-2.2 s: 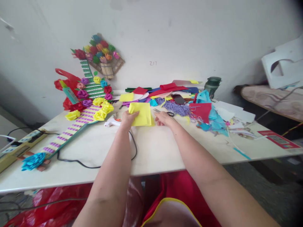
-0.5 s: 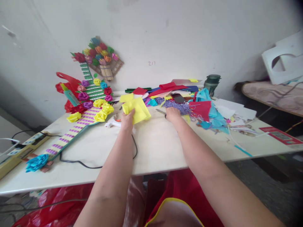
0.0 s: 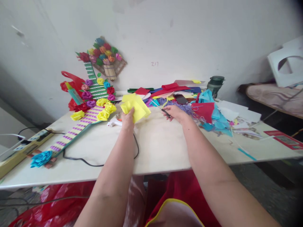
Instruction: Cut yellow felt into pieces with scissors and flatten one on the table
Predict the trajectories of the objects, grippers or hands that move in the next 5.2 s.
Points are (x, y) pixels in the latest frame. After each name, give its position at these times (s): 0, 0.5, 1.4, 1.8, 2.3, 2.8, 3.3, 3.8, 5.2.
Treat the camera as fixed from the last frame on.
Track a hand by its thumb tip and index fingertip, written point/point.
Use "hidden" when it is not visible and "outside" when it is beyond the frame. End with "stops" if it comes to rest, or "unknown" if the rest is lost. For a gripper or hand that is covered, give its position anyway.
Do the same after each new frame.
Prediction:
black-handled scissors: (166, 113) (165, 116) (155, 117) (153, 116) (151, 116) stops
right hand: (162, 113)/(161, 112) (167, 116)/(165, 120) (154, 116)/(153, 120) (152, 116)/(151, 120) stops

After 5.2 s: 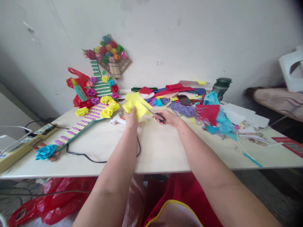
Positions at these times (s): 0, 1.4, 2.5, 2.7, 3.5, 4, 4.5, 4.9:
left hand: (135, 107)/(133, 106) (136, 107)/(134, 105) (139, 107)/(137, 105) (138, 107)/(137, 105) (141, 107)/(140, 106) stops
right hand: (153, 115)/(154, 119) (153, 115)/(154, 106) stops

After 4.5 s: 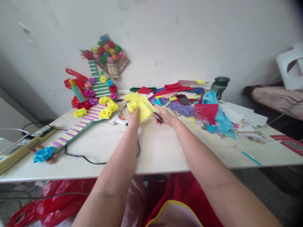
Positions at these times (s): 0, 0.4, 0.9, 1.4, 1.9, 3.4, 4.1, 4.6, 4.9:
right hand: (152, 114)/(154, 105) (152, 114)/(152, 105) (152, 113)/(152, 106) (152, 113)/(151, 110) (153, 112)/(155, 116) stops

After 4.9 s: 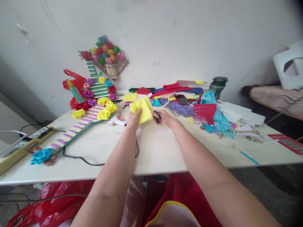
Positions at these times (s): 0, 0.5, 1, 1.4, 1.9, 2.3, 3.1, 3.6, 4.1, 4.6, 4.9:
black-handled scissors: (154, 114) (153, 113) (155, 113) (154, 112) (155, 112) (155, 111) (156, 110) (156, 110) (156, 109) stops
left hand: (142, 109)/(141, 107) (142, 109)/(140, 107) (144, 110)/(143, 108) (144, 109)/(142, 108) (145, 110)/(144, 109) (146, 110)/(144, 109) stops
right hand: (150, 113)/(154, 118) (149, 113)/(154, 117) (151, 112)/(154, 117) (150, 113)/(154, 117) (152, 111)/(155, 117) (153, 110)/(155, 116) (153, 109)/(154, 115) (153, 110)/(156, 115) (154, 108)/(154, 114) stops

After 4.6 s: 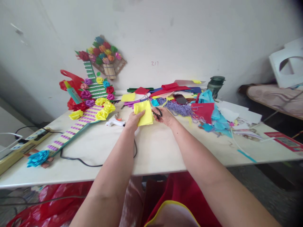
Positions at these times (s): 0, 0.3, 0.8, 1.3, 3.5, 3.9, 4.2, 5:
black-handled scissors: (154, 109) (153, 107) (153, 113) (153, 125) stops
left hand: (146, 112)/(145, 110) (146, 112)/(144, 110) (142, 110)/(140, 108) (143, 111)/(141, 109) (136, 108)/(136, 111) (137, 109)/(137, 110) (140, 110)/(141, 110) (143, 110)/(143, 113)
right hand: (152, 108)/(154, 113) (152, 108)/(154, 112) (153, 117)/(157, 118) (154, 112)/(155, 117) (150, 115)/(154, 117) (150, 116)/(155, 117) (153, 110)/(150, 113) (149, 114)/(148, 114)

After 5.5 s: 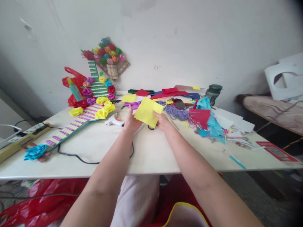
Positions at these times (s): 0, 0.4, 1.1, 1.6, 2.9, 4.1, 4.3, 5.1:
yellow felt piece: (149, 112) (148, 108) (146, 107) (138, 108) (135, 108) stops
black-handled scissors: (151, 127) (151, 127) (151, 127) (151, 127) (159, 118) (152, 118) stops
left hand: (131, 105)/(144, 109) (145, 111)/(146, 108) (143, 111)/(144, 108) (136, 110)/(136, 107) (133, 109)/(132, 106) (131, 109)/(129, 105) (132, 110)/(130, 106) (132, 110)/(131, 107)
right hand: (152, 111)/(152, 111) (151, 109)/(149, 111) (152, 111)/(152, 113) (157, 111)/(154, 113) (159, 119)/(160, 118) (153, 117)/(154, 120) stops

